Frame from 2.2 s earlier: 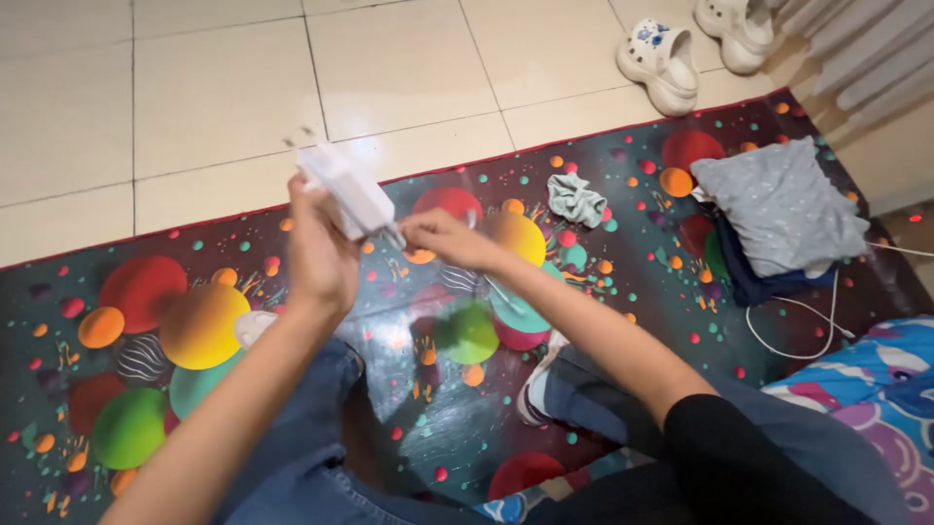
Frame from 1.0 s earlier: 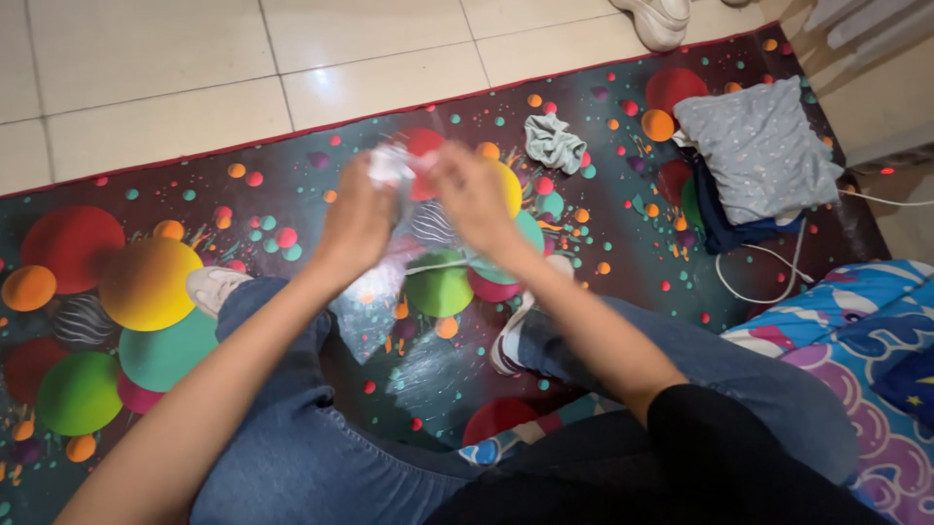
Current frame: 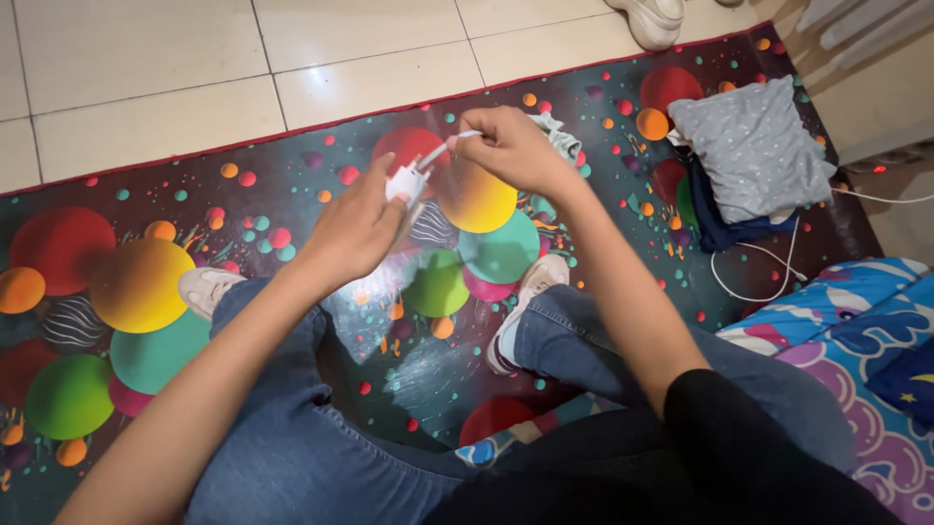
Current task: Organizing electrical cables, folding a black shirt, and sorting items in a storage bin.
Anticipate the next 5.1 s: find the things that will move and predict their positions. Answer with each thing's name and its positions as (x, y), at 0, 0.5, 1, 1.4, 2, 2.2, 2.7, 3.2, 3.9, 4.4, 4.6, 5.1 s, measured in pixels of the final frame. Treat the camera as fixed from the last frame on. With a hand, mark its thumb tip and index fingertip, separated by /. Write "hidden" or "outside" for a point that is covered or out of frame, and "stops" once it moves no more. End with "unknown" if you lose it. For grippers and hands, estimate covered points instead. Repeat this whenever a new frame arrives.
white charger with cable: (406, 185) (334, 135) (371, 172) (400, 216) (405, 235) (400, 245) (395, 252) (391, 250) (391, 224) (372, 189) (378, 190) (393, 204)
left hand: (404, 198)/(390, 153) (291, 126)/(304, 116) (375, 166)/(359, 134) (402, 211)/(427, 170) (397, 181)/(421, 181) (421, 188)/(431, 186) (413, 205)/(423, 203) (412, 198)/(435, 220) (392, 169)/(415, 168) (357, 146)/(372, 162) (356, 152)/(385, 167) (408, 206)/(430, 133)
right hand: (456, 146)/(478, 153) (406, 198)/(407, 203) (438, 167)/(427, 159) (454, 138)/(468, 80) (461, 184)/(412, 168) (452, 189)/(411, 182) (463, 178)/(416, 169) (438, 197)/(411, 194) (424, 224)/(400, 182) (430, 189)/(421, 169) (423, 194)/(414, 174) (438, 202)/(418, 156)

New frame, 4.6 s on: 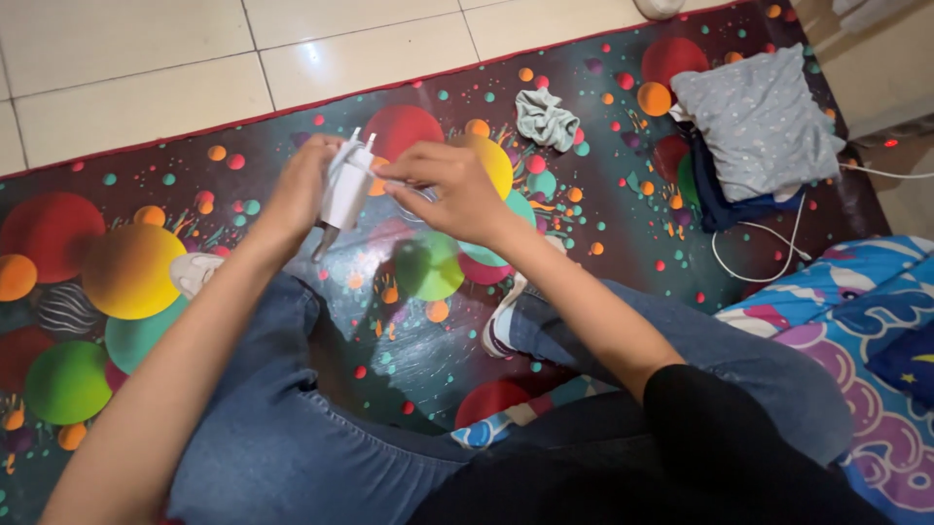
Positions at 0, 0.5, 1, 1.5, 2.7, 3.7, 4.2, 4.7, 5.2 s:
white charger with cable: (346, 187) (359, 201) (357, 189) (353, 190) (360, 198) (385, 183) (346, 190) (343, 190) (359, 190)
left hand: (321, 148)/(353, 161) (372, 203)/(391, 124) (387, 199)/(388, 123) (372, 200)/(380, 141) (369, 235)/(376, 150) (398, 217)/(386, 139) (357, 182)/(351, 129) (365, 195)/(358, 128) (380, 193)/(370, 131)
right hand: (391, 188)/(379, 168) (406, 195)/(382, 148) (397, 199)/(380, 161) (391, 207)/(387, 184) (405, 215)/(376, 173) (414, 165)/(402, 150) (394, 183)/(384, 158) (379, 203)/(379, 169) (394, 195)/(379, 164)

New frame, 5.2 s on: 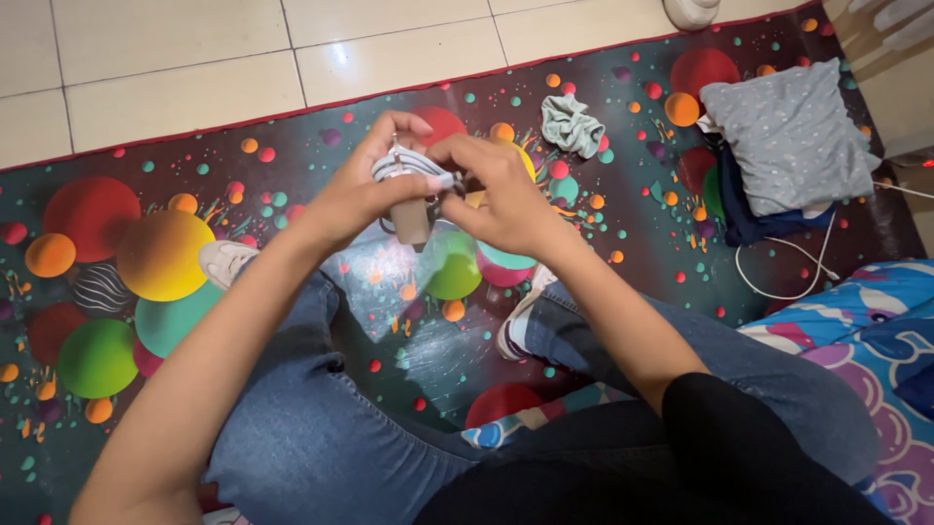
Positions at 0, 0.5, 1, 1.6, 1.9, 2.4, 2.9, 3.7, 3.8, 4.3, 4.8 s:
white charger with cable: (409, 187) (421, 215) (422, 188) (423, 173) (425, 168) (419, 217) (431, 193) (421, 190) (463, 178) (521, 114) (552, 146)
pale green scrunchie: (572, 124) (572, 124) (572, 124) (572, 124) (572, 124) (545, 128) (502, 160) (555, 125) (591, 106) (590, 32) (636, 50)
left hand: (428, 191)/(425, 132) (441, 231)/(443, 156) (452, 220)/(439, 158) (448, 179)/(432, 140) (450, 174)/(426, 137) (431, 194)/(425, 186) (447, 175)/(443, 163) (455, 201)/(455, 139) (489, 196)/(491, 118) (538, 131)/(540, 95) (572, 137)/(567, 117)
right hand: (441, 195)/(433, 164) (456, 244)/(448, 225) (447, 228)/(451, 208) (432, 210)/(440, 149) (433, 202)/(443, 149) (528, 171)/(534, 132) (495, 196)/(497, 181) (494, 177)/(491, 140) (511, 143)/(505, 126) (565, 116)/(563, 86) (604, 108)/(615, 91)

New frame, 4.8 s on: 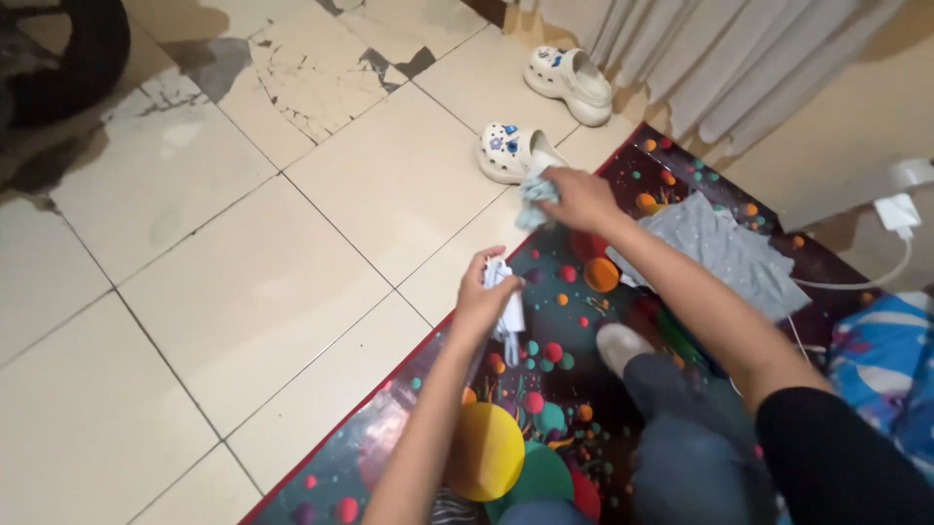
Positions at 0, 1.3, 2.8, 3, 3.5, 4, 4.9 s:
white charger with cable: (505, 298) (583, 203) (298, 515) (298, 515) outside outside outside
pale green scrunchie: (536, 197) (601, 116) hidden hidden hidden hidden hidden
white clog with blue charms: (514, 153) (571, 119) hidden hidden hidden hidden hidden
left hand: (519, 284)/(504, 253) (588, 187)/(565, 166) (244, 518)/(236, 509) (247, 520)/(225, 518) outside outside outside
right hand: (534, 211)/(536, 184) (589, 150)/(584, 134) (259, 516)/(263, 503) (266, 509)/(262, 509) outside outside outside

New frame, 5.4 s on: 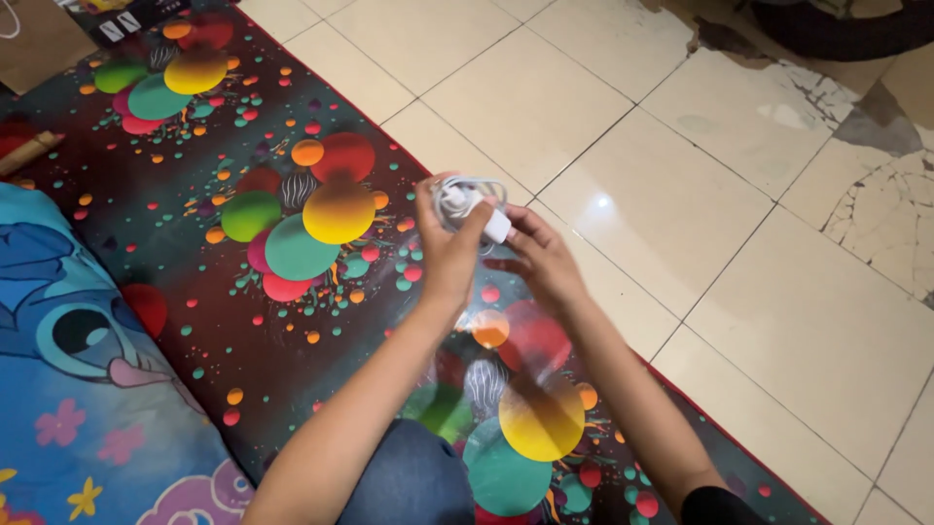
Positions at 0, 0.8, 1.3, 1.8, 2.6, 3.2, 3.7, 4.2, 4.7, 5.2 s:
white charger with cable: (477, 213) hidden hidden hidden hidden hidden outside outside stops
left hand: (487, 204)/(456, 179) (399, 329)/(381, 277) unknown
right hand: (507, 234)/(497, 213) (375, 357)/(408, 292) unknown

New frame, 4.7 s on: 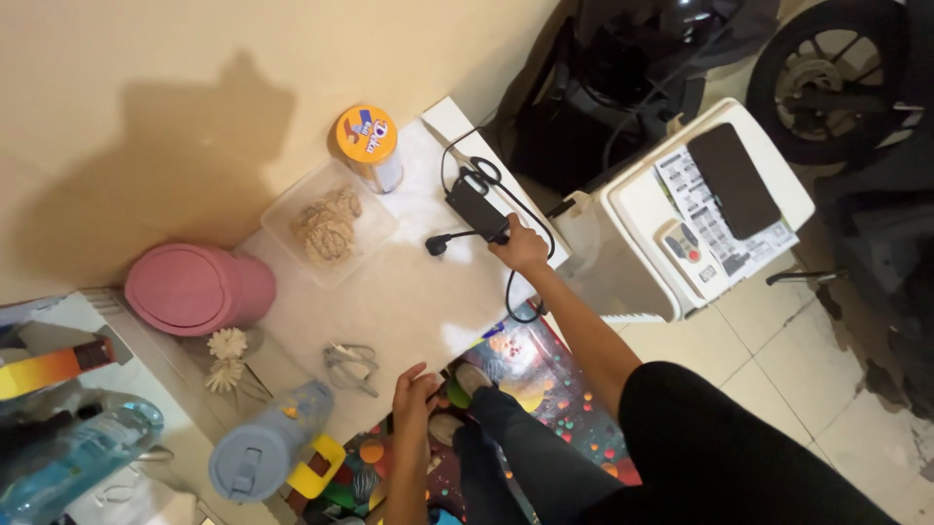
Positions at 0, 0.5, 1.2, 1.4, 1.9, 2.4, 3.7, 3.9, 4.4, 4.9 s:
black power adapter with cord: (479, 209) (559, 164) (590, 226) (612, 176) (703, 211) (715, 247) (729, 267) stops
left hand: (427, 379)/(425, 365) (516, 281)/(513, 264) (579, 225)/(571, 229) (587, 181)/(574, 190) (679, 245)/(636, 229) (723, 296)/(648, 284) (651, 341)/(613, 283) (654, 344)/(616, 286) (647, 325)/(592, 294) (649, 290)/(594, 286)
right hand: (491, 250)/(511, 225) (566, 216)/(588, 189) (594, 305)/(615, 242) (626, 277)/(619, 222) (683, 217)/(660, 217) (670, 289)/(675, 217) (732, 271)/(750, 242) (720, 282)/(725, 263) (790, 159)/(788, 159) (753, 167)/(741, 163)

